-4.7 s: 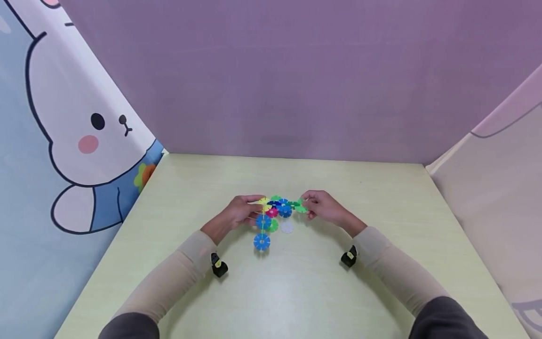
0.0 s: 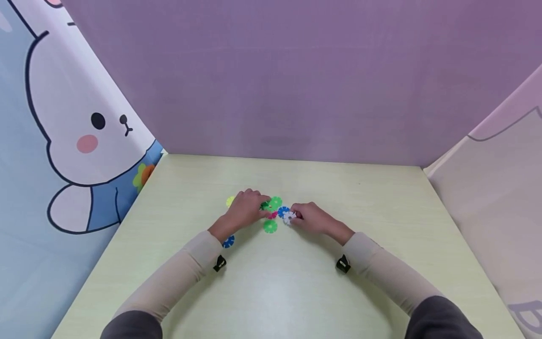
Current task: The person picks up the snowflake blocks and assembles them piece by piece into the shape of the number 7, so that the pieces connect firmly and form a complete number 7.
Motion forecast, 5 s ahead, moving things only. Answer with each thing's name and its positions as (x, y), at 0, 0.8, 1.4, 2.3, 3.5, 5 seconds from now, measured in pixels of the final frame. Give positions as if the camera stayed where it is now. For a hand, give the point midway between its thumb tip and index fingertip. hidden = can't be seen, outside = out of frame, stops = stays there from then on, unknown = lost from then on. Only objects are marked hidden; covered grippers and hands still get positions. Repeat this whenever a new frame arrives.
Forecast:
white snowflake block: (289, 218) (291, 204) (289, 203) (283, 205) stops
right hand: (289, 221) (288, 210) (285, 208) (281, 210) (281, 213) (290, 208)

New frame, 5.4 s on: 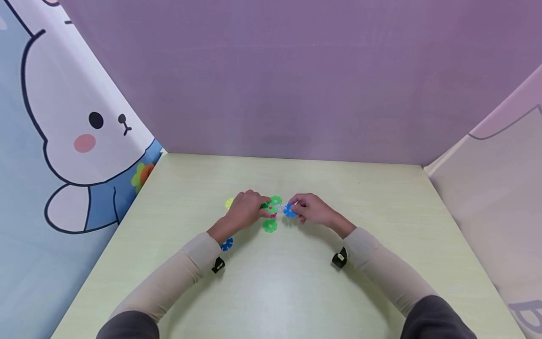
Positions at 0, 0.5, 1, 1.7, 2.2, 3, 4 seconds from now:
multicolored snowflake block assembly: (229, 205) (229, 206) (229, 207) (229, 201) (227, 202) (221, 202) (201, 204)
blue snowflake block: hidden hidden hidden hidden (245, 198) (239, 198) (219, 198)
blue snowflake block: (290, 210) (291, 209) (289, 213) (287, 209) (284, 209) (279, 209) (260, 205)
left hand: (270, 209) (271, 208) (270, 212) (271, 207) (284, 210) (279, 211) (259, 206)
right hand: (288, 208) (288, 207) (287, 210) (284, 207) (283, 207) (281, 206) (268, 224)

